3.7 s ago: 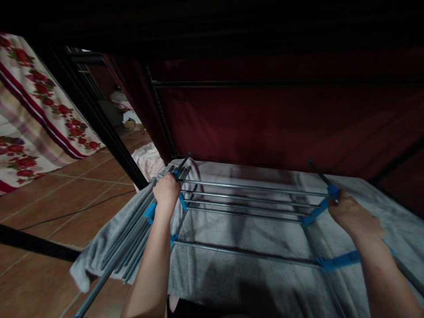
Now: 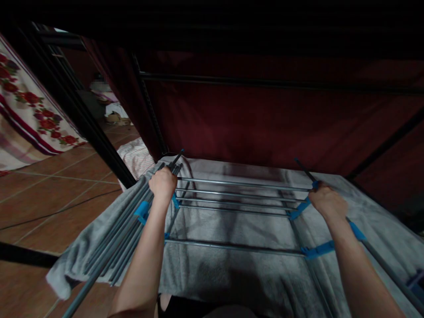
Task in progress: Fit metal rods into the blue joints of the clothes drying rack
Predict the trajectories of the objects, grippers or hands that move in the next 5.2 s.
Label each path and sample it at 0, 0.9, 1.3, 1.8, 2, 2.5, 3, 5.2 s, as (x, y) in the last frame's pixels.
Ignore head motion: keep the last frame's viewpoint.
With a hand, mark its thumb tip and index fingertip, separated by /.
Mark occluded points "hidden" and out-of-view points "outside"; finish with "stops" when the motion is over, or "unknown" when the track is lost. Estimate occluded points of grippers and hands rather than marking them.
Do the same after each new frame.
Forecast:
left hand: (169, 175)/(168, 174) (169, 175)/(168, 173) (167, 176)/(167, 172) (168, 176)/(167, 174) (169, 176)/(168, 174) (169, 176)/(167, 173) (171, 173)/(167, 172) (175, 192)/(175, 189)
right hand: (314, 190)/(316, 189) (313, 188)/(316, 187) (312, 188)/(317, 187) (311, 187)/(316, 187) (312, 187)/(317, 187) (312, 187)/(317, 186) (319, 191)/(319, 186) (306, 207)/(306, 202)

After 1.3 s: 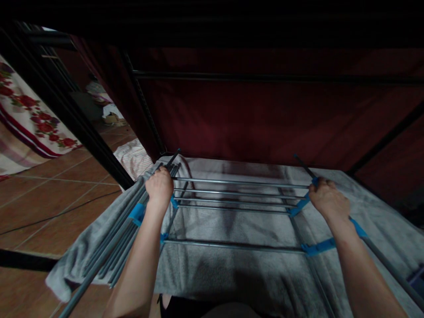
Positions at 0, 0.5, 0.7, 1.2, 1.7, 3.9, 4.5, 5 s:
left hand: (163, 177)/(164, 173) (164, 176)/(164, 174) (165, 177)/(165, 174) (166, 176)/(164, 174) (168, 173)/(164, 172) (173, 192)/(173, 189) (179, 186)/(179, 183) (180, 187)/(179, 185)
right hand: (312, 185)/(317, 184) (312, 184)/(317, 184) (312, 184)/(317, 183) (313, 184)/(318, 182) (320, 187)/(319, 183) (306, 204)/(307, 198) (309, 200)/(309, 198) (303, 214)/(310, 206)

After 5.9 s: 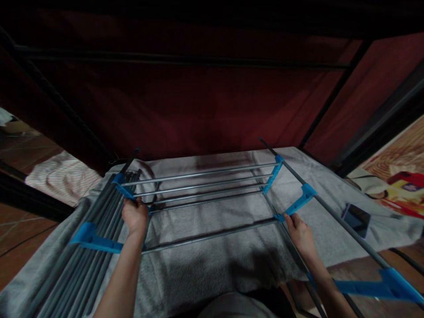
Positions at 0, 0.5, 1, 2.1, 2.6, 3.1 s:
drying rack frame with blue joints: (211, 207) (210, 199) (208, 200) (217, 201) stops
right hand: (286, 217)/(286, 221) (285, 204)/(285, 209) (277, 203)/(275, 207) (278, 205)/(278, 208) unknown

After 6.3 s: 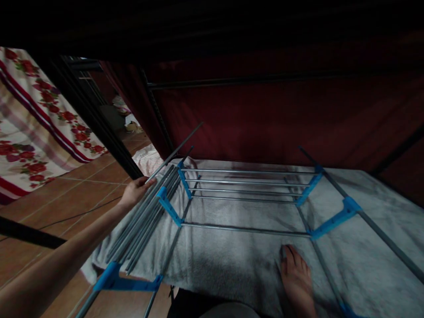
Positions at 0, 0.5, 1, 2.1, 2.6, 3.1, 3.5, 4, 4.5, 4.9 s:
grey metal rod: (166, 163) (191, 163) (220, 176) (238, 181) (253, 190) (244, 221) (231, 223) (233, 224) (238, 187) (198, 176)
left hand: (155, 177)/(153, 183) (182, 158)/(177, 158) (225, 179)/(224, 179) (240, 185)/(244, 183) (245, 190)/(248, 190) (232, 221)/(236, 218) (223, 222)/(226, 221) (225, 225)/(227, 223) (221, 213)/(214, 214) (232, 200)/(230, 210)
right hand: (285, 263)/(284, 248) (287, 262)/(283, 247) (287, 262)/(283, 247) (288, 262)/(283, 247) (288, 262)/(282, 247) (291, 260)/(286, 248) (301, 247)/(298, 243) (302, 238)/(299, 232) (276, 238)/(271, 236) (268, 252)/(262, 251)

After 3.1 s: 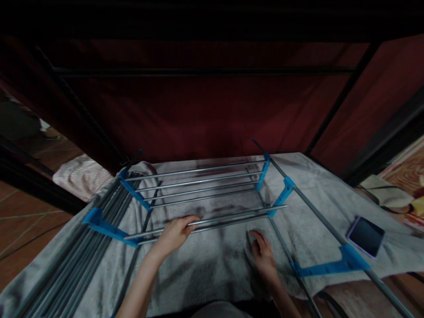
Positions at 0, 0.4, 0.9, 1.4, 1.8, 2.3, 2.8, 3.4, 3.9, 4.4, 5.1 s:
grey metal rod: (209, 222) (196, 227) (198, 227) (196, 189) (140, 187) (170, 203) (201, 228) (213, 232) (199, 234) (200, 231) (200, 229)
left hand: (195, 225)/(200, 221) (186, 230)/(190, 227) (189, 232)/(193, 228) (178, 222)/(173, 224) (186, 206)/(188, 216) (219, 213)/(224, 218) (220, 220)/(222, 222) (194, 228)/(193, 229) (189, 233)/(186, 234) (193, 231)/(191, 232) (195, 226)/(193, 229)
right hand: (255, 244)/(251, 234) (261, 230)/(259, 226) (260, 222)/(259, 217) (239, 230)/(236, 228) (232, 246)/(229, 246) (242, 236)/(238, 239) (264, 229)/(266, 225) (263, 227)/(264, 223) (252, 220)/(252, 218) unknown

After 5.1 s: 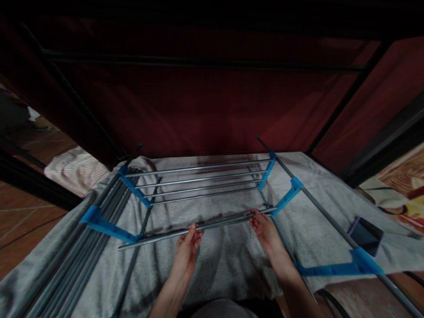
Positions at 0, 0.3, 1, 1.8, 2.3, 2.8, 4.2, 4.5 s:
drying rack frame with blue joints: (209, 201) (209, 201) (209, 201) (205, 207) stops
left hand: (198, 225)/(195, 227) (197, 223)/(196, 227) (192, 230)/(192, 230) (106, 231)/(130, 232) (103, 234)/(129, 237) (109, 232)/(130, 231) stops
right hand: (256, 213)/(255, 212) (250, 221)/(249, 221) (225, 227)/(215, 222) (224, 227)/(217, 222) (183, 239)/(173, 231) (137, 242)/(134, 242) (135, 242)/(134, 239) (135, 241)/(134, 237)

